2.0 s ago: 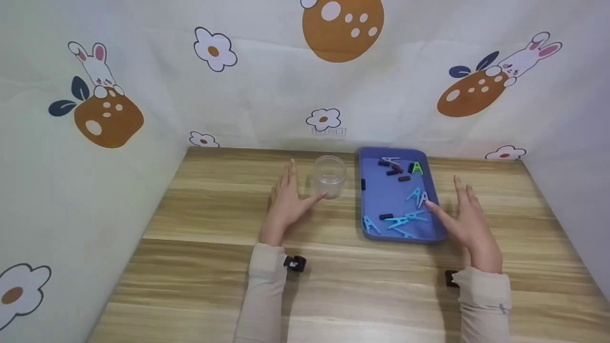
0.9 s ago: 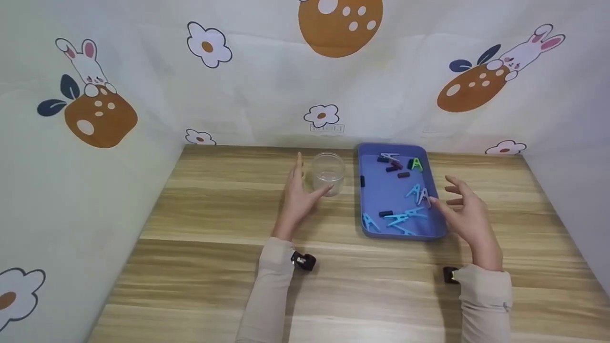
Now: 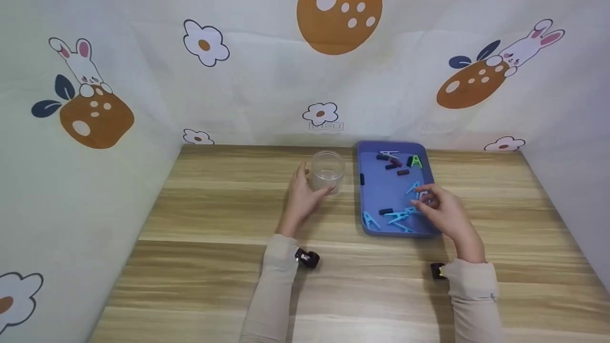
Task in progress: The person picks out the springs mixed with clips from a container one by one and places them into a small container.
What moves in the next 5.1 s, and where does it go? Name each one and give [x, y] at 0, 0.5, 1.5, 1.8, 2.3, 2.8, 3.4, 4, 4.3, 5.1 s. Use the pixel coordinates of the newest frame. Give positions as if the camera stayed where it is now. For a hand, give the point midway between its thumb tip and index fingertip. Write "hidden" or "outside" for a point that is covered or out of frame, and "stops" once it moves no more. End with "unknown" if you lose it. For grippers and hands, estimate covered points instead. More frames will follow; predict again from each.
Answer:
small black spring: [386, 211] [386, 211] [385, 212] [385, 211] [384, 208] [383, 206] [385, 199] [379, 192] [374, 189] [368, 181]
right hand: [411, 199] [395, 204] [387, 213] [387, 213] [387, 213] [386, 213] [387, 205] [381, 198] [377, 196] [370, 188]

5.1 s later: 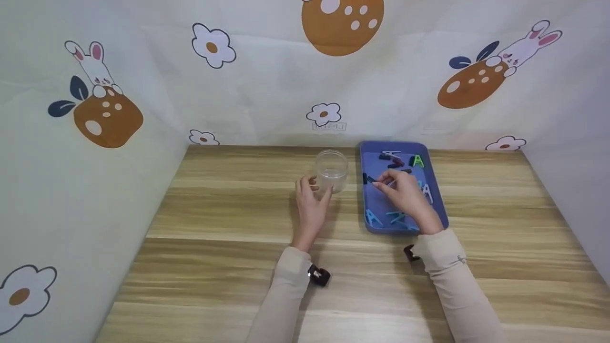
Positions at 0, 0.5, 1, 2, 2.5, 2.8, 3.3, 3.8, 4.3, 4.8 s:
small black spring: [371, 179] [370, 174] [365, 169] [347, 162] [343, 158] [341, 159] [337, 171] stops
left hand: [321, 184] [342, 196] [362, 209] [367, 212] stops
right hand: [372, 187] [371, 180] [365, 176] [347, 169] [342, 164] [340, 164] [341, 165] [350, 162] [361, 166] [373, 171]

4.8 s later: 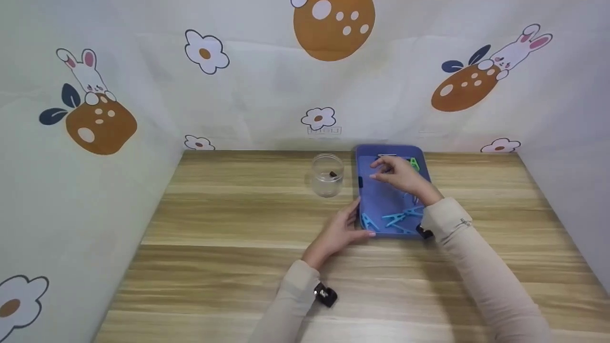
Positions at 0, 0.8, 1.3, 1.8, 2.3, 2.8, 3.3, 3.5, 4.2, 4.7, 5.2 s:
small black spring: [360, 182] [360, 182] [360, 182] [360, 182] [360, 182] [352, 182] [352, 180] [355, 177] [355, 167] [351, 163] [341, 162]
right hand: [368, 175] [367, 179] [360, 181] [356, 184] [354, 184] [351, 185] [351, 184] [353, 181] [353, 171] [348, 167] [339, 166]

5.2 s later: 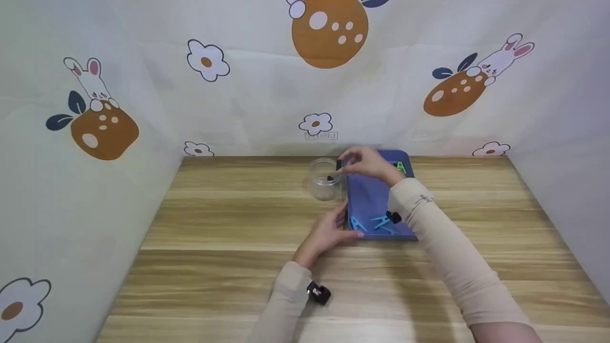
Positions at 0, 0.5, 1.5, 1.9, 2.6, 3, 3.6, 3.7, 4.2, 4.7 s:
small black spring: [338, 165] [333, 168] [331, 173] [316, 195] stops
right hand: [336, 170] [330, 173] [327, 175] [337, 168] [358, 160] [368, 161] [380, 170] [381, 172] [386, 183] [384, 181]

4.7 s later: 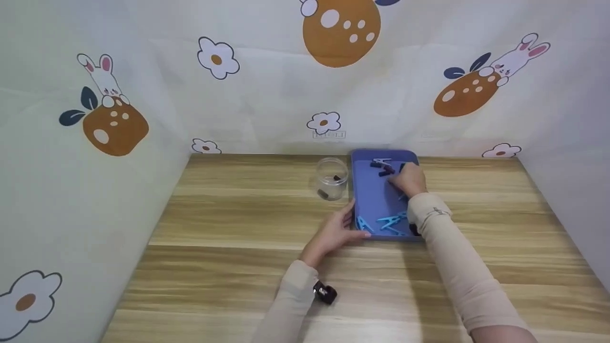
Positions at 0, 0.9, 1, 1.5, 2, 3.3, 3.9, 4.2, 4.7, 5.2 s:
small brown spring: hidden [384, 169] [383, 169] [378, 165] [371, 161] [340, 165] [339, 167] [335, 195] stops
right hand: [392, 182] [379, 175] [378, 175] [374, 169] [365, 164] [337, 169] [335, 172] [338, 168] [357, 156] [372, 154]

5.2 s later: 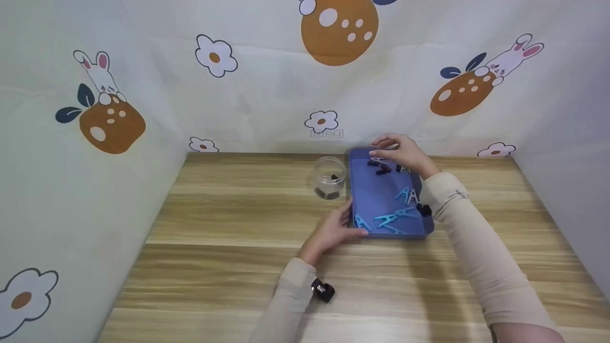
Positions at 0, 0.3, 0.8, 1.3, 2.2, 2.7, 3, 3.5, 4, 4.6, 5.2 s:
right hand: [370, 152] [376, 152] [388, 152] [395, 156] [400, 164] [400, 169] [398, 170] [397, 171] [396, 170] [398, 165] [396, 157]

